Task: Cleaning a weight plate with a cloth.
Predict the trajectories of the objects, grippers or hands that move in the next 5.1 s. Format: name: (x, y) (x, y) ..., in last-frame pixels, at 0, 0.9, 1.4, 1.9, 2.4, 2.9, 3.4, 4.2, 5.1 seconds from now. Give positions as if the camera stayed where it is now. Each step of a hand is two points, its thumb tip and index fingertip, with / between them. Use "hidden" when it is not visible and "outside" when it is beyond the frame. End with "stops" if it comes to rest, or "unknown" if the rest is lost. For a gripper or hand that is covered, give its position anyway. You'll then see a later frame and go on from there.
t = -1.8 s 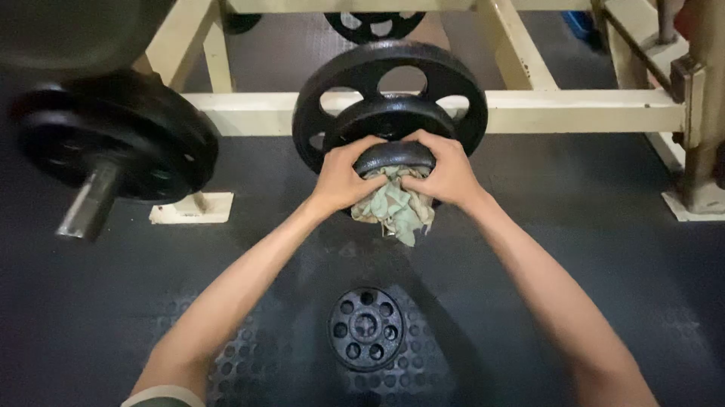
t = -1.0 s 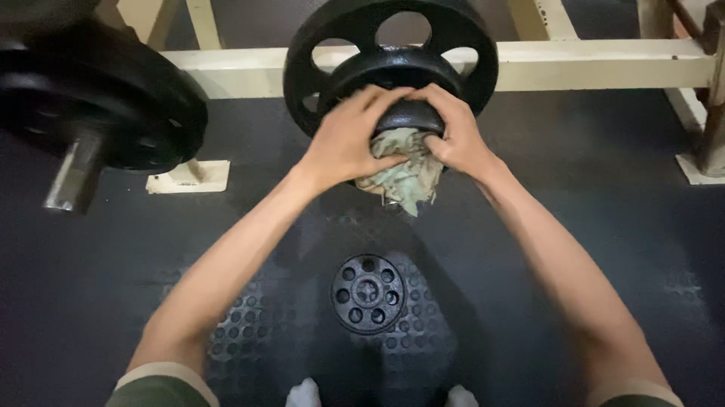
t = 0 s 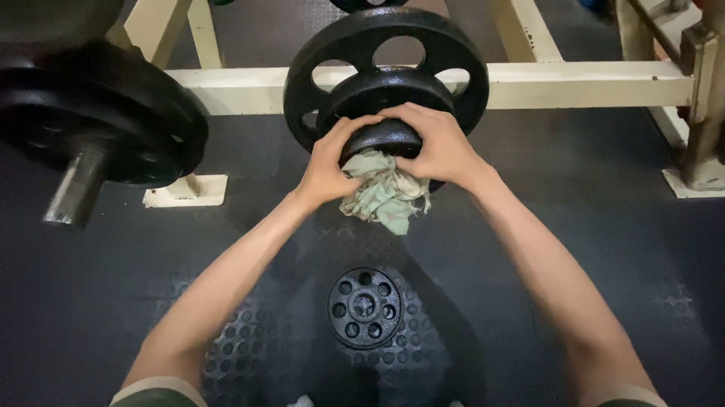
left hand: (361, 173)/(379, 118) (390, 164)/(375, 129) (387, 153)/(404, 114) (373, 163)/(376, 123) (392, 156)/(391, 122) (392, 166)/(394, 123) (395, 168)/(394, 127) (381, 158)/(381, 132) (379, 165)/(382, 134)
right hand: (396, 155)/(375, 115) (381, 152)/(383, 106) (401, 133)/(396, 105) (395, 146)/(398, 118) (390, 164)/(393, 115) (402, 157)/(393, 121) (393, 159)/(396, 127) (389, 151)/(390, 117) (394, 148)/(392, 119)

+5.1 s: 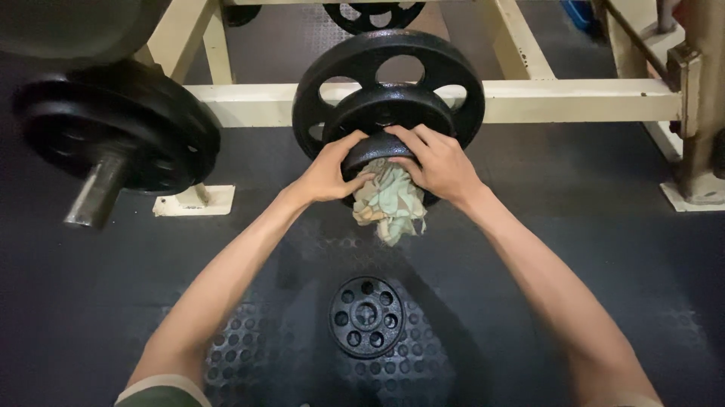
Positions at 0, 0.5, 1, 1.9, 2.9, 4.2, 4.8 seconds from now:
right hand: (389, 158)/(388, 130) (392, 179)/(384, 128) (392, 167)/(390, 127) (391, 181)/(388, 128) (387, 160)/(388, 131) (387, 166)/(379, 131) (396, 172)/(372, 130)

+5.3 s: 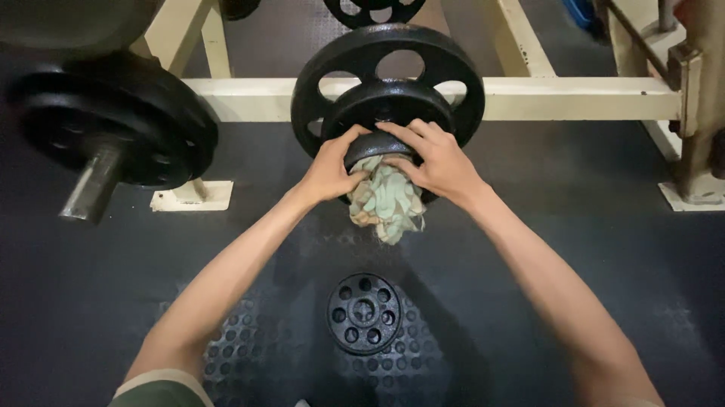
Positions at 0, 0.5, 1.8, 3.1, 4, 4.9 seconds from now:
left hand: (367, 174)/(375, 136) (355, 170)/(370, 140) (387, 186)/(397, 125) (381, 168)/(384, 135) (386, 169)/(381, 140) (382, 169)/(376, 146)
right hand: (383, 161)/(380, 126) (394, 159)/(384, 121) (413, 158)/(407, 126) (410, 158)/(400, 126) (390, 158)/(396, 126) (412, 164)/(393, 125)

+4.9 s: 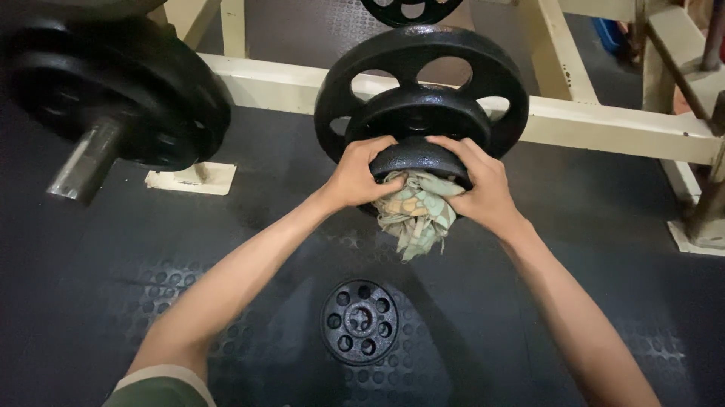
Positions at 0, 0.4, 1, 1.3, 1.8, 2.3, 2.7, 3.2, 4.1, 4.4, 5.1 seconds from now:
left hand: (405, 180)/(402, 156) (404, 173)/(401, 152) (404, 175)/(399, 152) (405, 175)/(400, 153) (407, 175)/(397, 152) (405, 174)/(399, 152) (405, 173)/(398, 149) (398, 174)/(396, 146) (398, 183)/(395, 134) (407, 187)/(402, 141) (412, 176)/(394, 142)
right hand: (439, 181)/(429, 139) (438, 172)/(427, 135) (435, 178)/(431, 136) (434, 171)/(431, 134) (428, 168)/(429, 134) (431, 168)/(429, 133) (433, 171)/(422, 134) (440, 169)/(420, 132) (430, 182)/(411, 134) (450, 183)/(413, 131) (452, 179)/(438, 135)

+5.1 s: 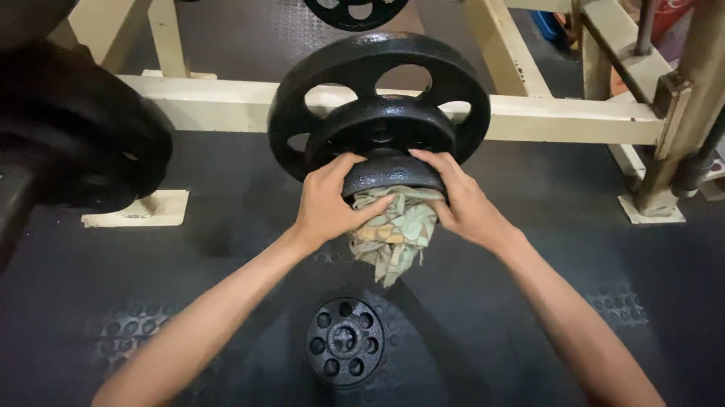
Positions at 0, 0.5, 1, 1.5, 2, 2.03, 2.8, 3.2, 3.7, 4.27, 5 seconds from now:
pale green cleaning cloth: (392, 232) (395, 231) (392, 237) (363, 243) (426, 200) (418, 203) (418, 195) (417, 181) (398, 194) (405, 190) (425, 187)
small black weight plate: (393, 191) (399, 192) (399, 198) (393, 206) (384, 195) (384, 196) (395, 202) (396, 192) (377, 197) (388, 197) (387, 202)
left hand: (391, 196)/(368, 163) (399, 203)/(379, 158) (387, 200)/(364, 171) (361, 213)/(364, 172) (366, 153)/(362, 192) (366, 154)/(362, 192) (356, 167)/(360, 153) (385, 156)/(381, 156) (409, 154)/(397, 179) (412, 148)/(410, 162) (416, 161)/(404, 174)
right hand: (431, 194)/(413, 152) (420, 186)/(411, 154) (406, 201)/(419, 132) (376, 263)/(370, 246) (432, 186)/(432, 189) (421, 192)/(435, 191) (400, 203)/(406, 161) (403, 189)/(417, 156) (402, 195)/(412, 165) (397, 194)/(412, 171) (410, 188)/(420, 165)

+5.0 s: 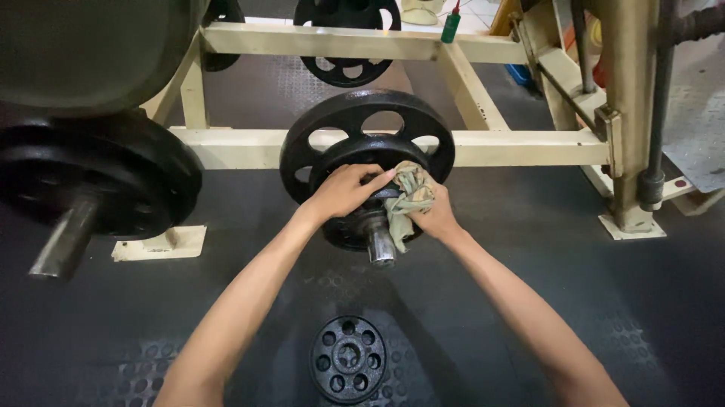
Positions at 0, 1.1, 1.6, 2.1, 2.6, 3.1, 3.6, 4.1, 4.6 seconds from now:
pale green cleaning cloth: (409, 198) (391, 205) (415, 216) (396, 201) (408, 206) (400, 205) (399, 204) (391, 203) (408, 205)
left hand: (395, 172)/(390, 186) (382, 174)/(384, 184) (386, 204)/(376, 198) (398, 185)/(388, 185) (381, 205)/(368, 193) (343, 207)/(345, 201) (383, 198)/(363, 192) (325, 218)/(325, 201) (387, 198)/(378, 186)
right hand: (397, 199)/(404, 181) (392, 204)/(396, 189) (413, 207)/(419, 197) (401, 206)/(385, 163) (397, 200)/(401, 186) (397, 200)/(399, 184) (395, 201)/(400, 184) (381, 205)/(391, 182) (400, 204)/(406, 190)

